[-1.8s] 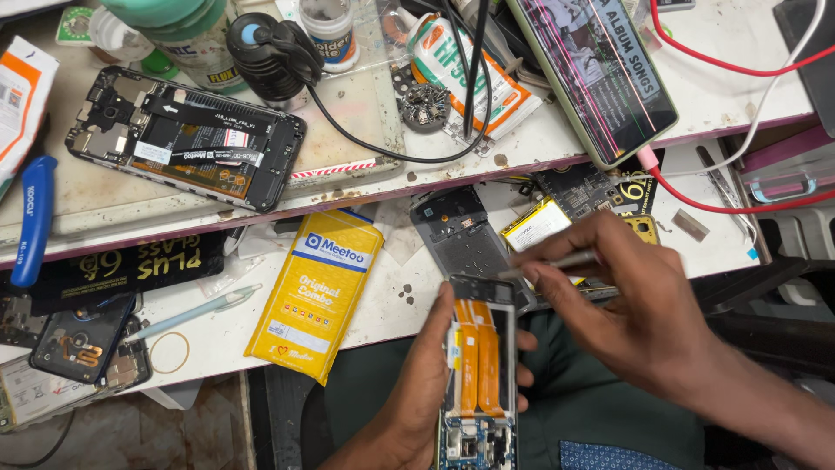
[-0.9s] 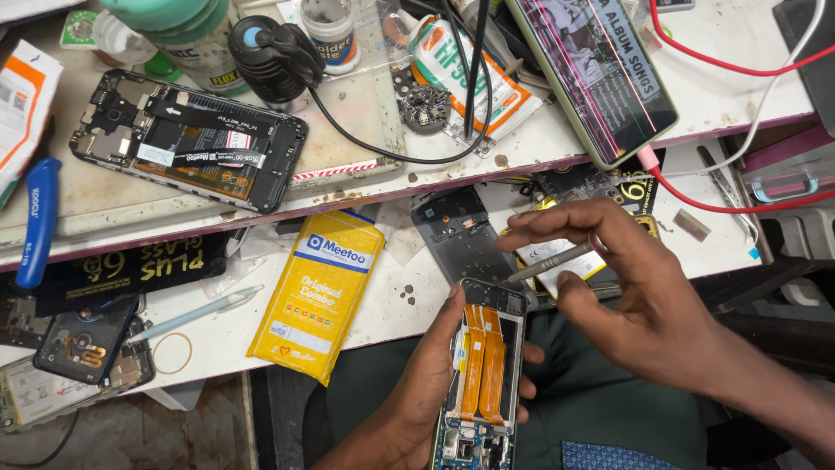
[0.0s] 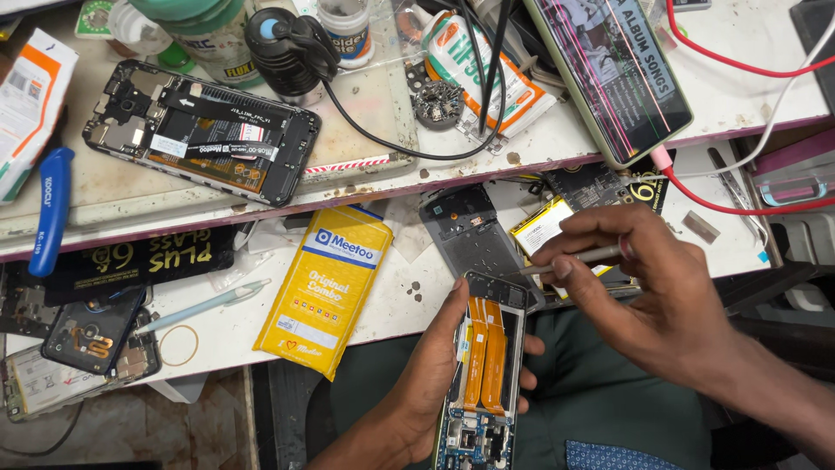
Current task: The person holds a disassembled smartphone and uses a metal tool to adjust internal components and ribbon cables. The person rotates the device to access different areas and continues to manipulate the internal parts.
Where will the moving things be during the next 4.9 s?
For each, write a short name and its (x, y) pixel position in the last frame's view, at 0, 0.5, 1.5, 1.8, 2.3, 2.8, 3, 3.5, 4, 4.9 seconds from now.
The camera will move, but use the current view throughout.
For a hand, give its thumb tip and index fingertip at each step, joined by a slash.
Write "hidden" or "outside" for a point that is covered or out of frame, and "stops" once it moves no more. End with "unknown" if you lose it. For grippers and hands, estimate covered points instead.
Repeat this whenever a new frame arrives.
opened smartphone with orange ribbon cables: (481, 375) (487, 379) (493, 383) (497, 388) (500, 389) (495, 386) (496, 386) (493, 386) (495, 387) (488, 380)
thin metal screwdriver with red cap: (570, 260) (568, 267) (572, 276) (560, 270) (558, 277) (566, 267) (563, 262) (563, 270) (556, 259) (561, 268)
left hand: (455, 278)/(524, 321) (461, 283)/(530, 319) (461, 291)/(531, 331) (469, 295)/(534, 337) (475, 297)/(543, 340) (469, 294)/(537, 341) (469, 293)/(536, 340) (469, 295)/(538, 343) (467, 294)/(535, 343) (460, 289)/(532, 333)
right hand: (568, 269)/(575, 224) (560, 278)/(565, 239) (552, 283)/(578, 271) (560, 292)/(567, 265) (567, 300)/(542, 254) (568, 294)/(561, 278) (549, 272)/(568, 242) (557, 299)/(548, 280) (543, 276)/(561, 233) (547, 285)/(560, 250)

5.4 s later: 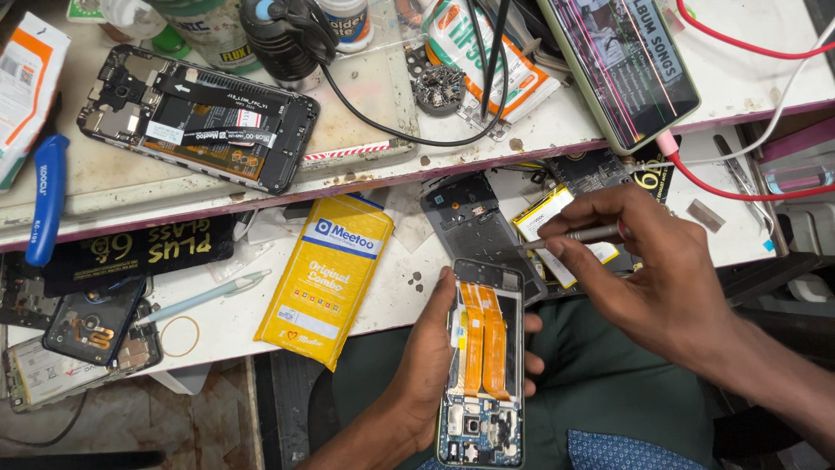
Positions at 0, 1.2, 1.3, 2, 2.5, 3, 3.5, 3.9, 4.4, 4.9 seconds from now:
opened smartphone with orange ribbon cables: (484, 363) (473, 336) (474, 337) (478, 339) (477, 341) (476, 343) (480, 346) stops
thin metal screwdriver with red cap: (570, 238) (585, 231) (593, 231) (582, 254) (577, 256) (568, 259) (572, 263) (573, 268) (581, 253) (587, 251)
left hand: (438, 272)/(517, 300) (421, 248)/(514, 263) (421, 248)/(515, 263) (429, 252)/(515, 277) (431, 254)/(515, 283) (430, 259)/(512, 275) (442, 257)/(524, 283) (445, 258)/(528, 287) (448, 261)/(530, 295) (441, 260)/(522, 283)
right hand: (559, 244)/(572, 212) (574, 235)/(593, 203) (581, 234)/(603, 203) (562, 264)/(588, 227) (558, 269)/(580, 230) (552, 273)/(573, 237) (553, 275)/(575, 237) (551, 283)/(574, 246) (561, 264)/(589, 225) (565, 259)/(595, 221)

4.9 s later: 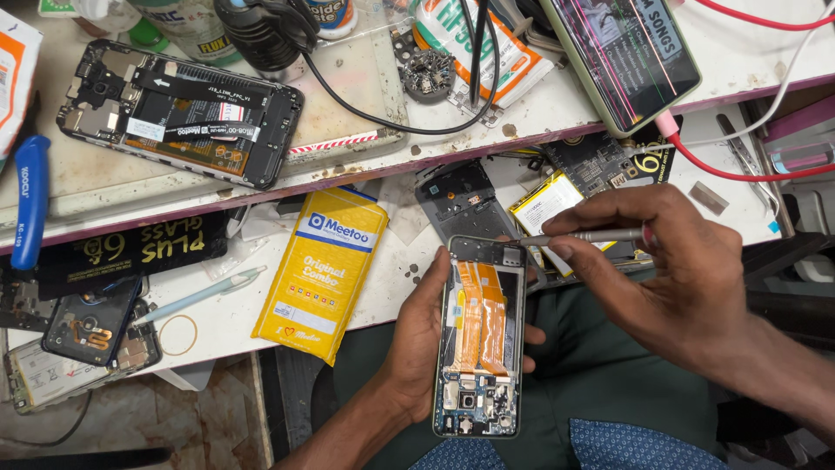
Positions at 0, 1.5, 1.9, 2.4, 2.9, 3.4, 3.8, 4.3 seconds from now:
thin metal screwdriver with red cap: (583, 236) (582, 230) (572, 247) (573, 246) (580, 249) (574, 256) (577, 259) (571, 265)
left hand: (436, 250)/(519, 270) (419, 241)/(512, 255) (427, 246)/(511, 265) (428, 247)/(514, 263) (432, 250)/(518, 264) (439, 252)/(516, 259) (447, 255)/(520, 249) (452, 261)/(528, 284)
right hand: (560, 245)/(590, 204) (565, 236)/(590, 197) (552, 263)/(574, 228) (554, 258)/(577, 220) (558, 261)/(585, 223) (550, 268)/(582, 228) (555, 274)/(589, 235) (543, 281)/(579, 243)

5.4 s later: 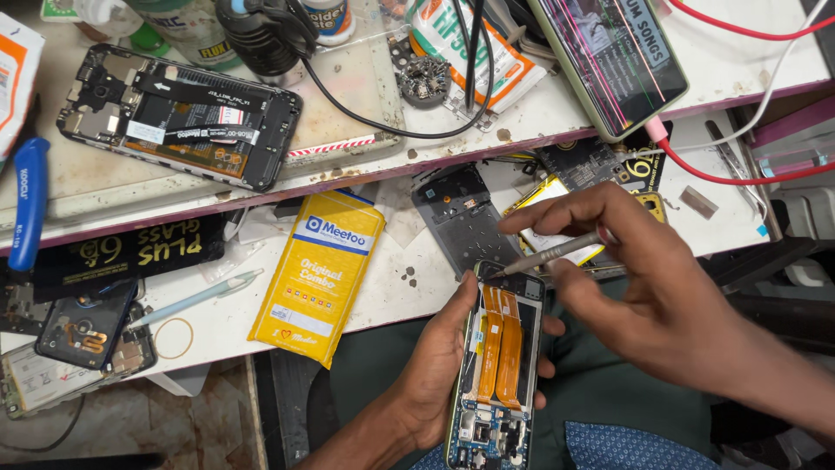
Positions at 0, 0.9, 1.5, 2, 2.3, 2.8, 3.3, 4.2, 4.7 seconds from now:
opened smartphone with orange ribbon cables: (497, 366) (500, 368) (495, 363) (498, 365) (497, 364) (497, 366) (486, 346) (484, 307) (492, 311)
thin metal screwdriver with red cap: (549, 253) (557, 262) (586, 259) hidden hidden hidden hidden hidden outside
left hand: (464, 272)/(542, 305) (469, 274)/(548, 312) (459, 271)/(535, 293) (461, 273)/(536, 322) (458, 269)/(538, 317) (462, 267)/(538, 312) (455, 285)/(500, 281) (445, 265)/(511, 260) (449, 268)/(515, 261)
right hand: (560, 273)/(550, 232) (553, 287)/(546, 245) (580, 268)/(582, 236) (521, 304)/(509, 255) (521, 298)/(504, 255) (529, 302)/(501, 252) (504, 308)/(504, 272) (613, 188)/(609, 165) outside

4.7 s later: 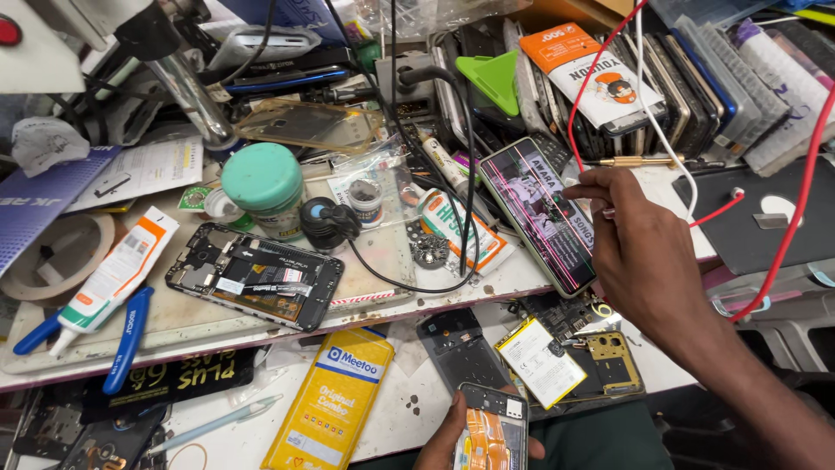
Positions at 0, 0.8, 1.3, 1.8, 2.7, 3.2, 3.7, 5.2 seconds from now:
opened smartphone with orange ribbon cables: (492, 437) (492, 441) (489, 451) (486, 463) outside outside outside (499, 463)
thin metal screwdriver with red cap: (607, 213) (608, 215) (565, 369) (565, 367) (564, 364) (558, 390) (557, 394) (553, 389)
left hand: (452, 394)/(509, 389) (455, 394)/(510, 391) (449, 386)/(510, 387) (444, 385)/(514, 399) (470, 407)/(493, 383) (472, 407)/(489, 382) (476, 410)/(492, 383) (488, 423)/(500, 407)
right hand: (600, 209)/(592, 181) (601, 208)/(593, 176) (539, 376)/(539, 361) (517, 411)/(505, 379) (568, 362)/(581, 364) (562, 390)/(579, 377) (549, 405)/(568, 380) (543, 407)/(548, 381)

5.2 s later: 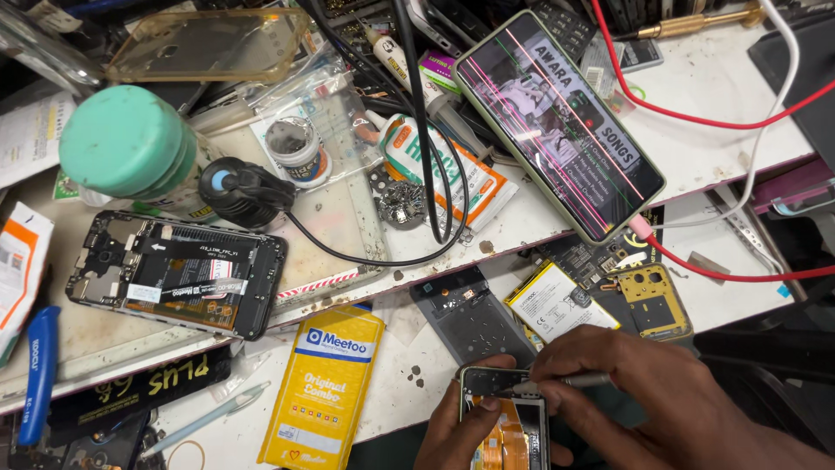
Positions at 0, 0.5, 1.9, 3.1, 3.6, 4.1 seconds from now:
opened smartphone with orange ribbon cables: (506, 431) (511, 435) (517, 453) (528, 447) (534, 463) outside
thin metal screwdriver with red cap: (568, 381) (568, 392) (572, 414) (628, 343) hidden hidden
left hand: (492, 392)/(506, 363) (499, 400)/(509, 370) (502, 400)/(521, 373) (517, 410)/(532, 378) (529, 426)/(538, 388) (544, 441)/(563, 405)
right hand: (554, 403)/(560, 372) (549, 407)/(558, 365) (553, 437)/(552, 403) (589, 352)/(570, 319) (548, 439)/(508, 412) (537, 429)/(538, 433)

